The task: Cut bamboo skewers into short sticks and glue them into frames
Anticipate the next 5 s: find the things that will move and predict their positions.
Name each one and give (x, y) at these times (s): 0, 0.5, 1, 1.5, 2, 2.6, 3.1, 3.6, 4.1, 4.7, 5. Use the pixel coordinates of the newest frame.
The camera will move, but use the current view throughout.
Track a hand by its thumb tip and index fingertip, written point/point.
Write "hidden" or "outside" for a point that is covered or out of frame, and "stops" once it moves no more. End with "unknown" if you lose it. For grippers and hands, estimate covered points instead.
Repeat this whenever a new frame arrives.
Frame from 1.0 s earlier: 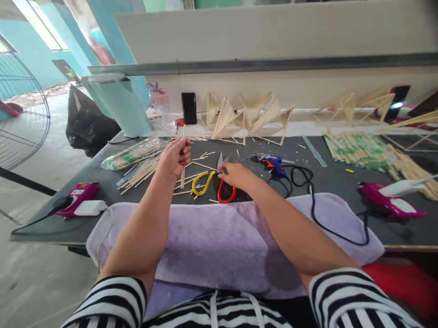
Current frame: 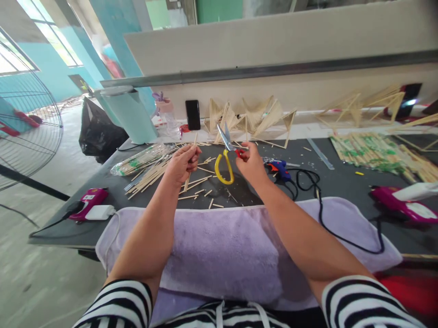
scissors with red and yellow handles: (230, 154) (235, 156) (228, 167) (227, 170) (226, 170) stops
bamboo skewer: (191, 162) (190, 163) (194, 158) (198, 159) (197, 160) stops
left hand: (198, 146)/(200, 153) (200, 149)/(203, 155) (203, 151)/(204, 156) (205, 155)/(206, 160) (205, 156)/(206, 161) (206, 156)/(206, 161) (208, 161)/(208, 163) (210, 161)/(210, 164) (209, 158)/(210, 162) (206, 160)/(207, 166) (206, 158)/(206, 166)
right hand: (236, 159)/(240, 145) (229, 170)/(226, 160) (231, 174)/(222, 162) (230, 175)/(221, 164) (227, 177)/(220, 168) (226, 178)/(220, 171) (226, 179)/(220, 172) (225, 176)/(221, 170) (226, 175)/(221, 170) (225, 180)/(218, 173) (227, 180)/(218, 173)

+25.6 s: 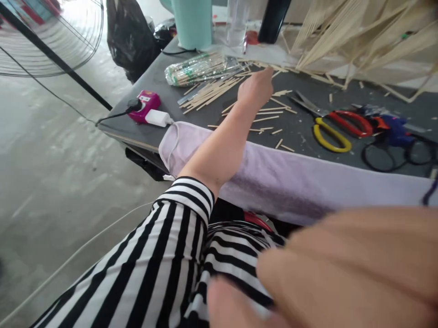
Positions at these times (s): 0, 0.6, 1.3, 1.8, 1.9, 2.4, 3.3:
bamboo skewer: (267, 81) (267, 81) (270, 83) (282, 87) (285, 91) (288, 93) (290, 92)
left hand: (266, 80)/(270, 81) (269, 80)/(271, 82) (276, 78)/(274, 81) (287, 85)/(282, 90) (288, 88)/(284, 92) (291, 96)/(286, 101) (282, 100)/(282, 102)

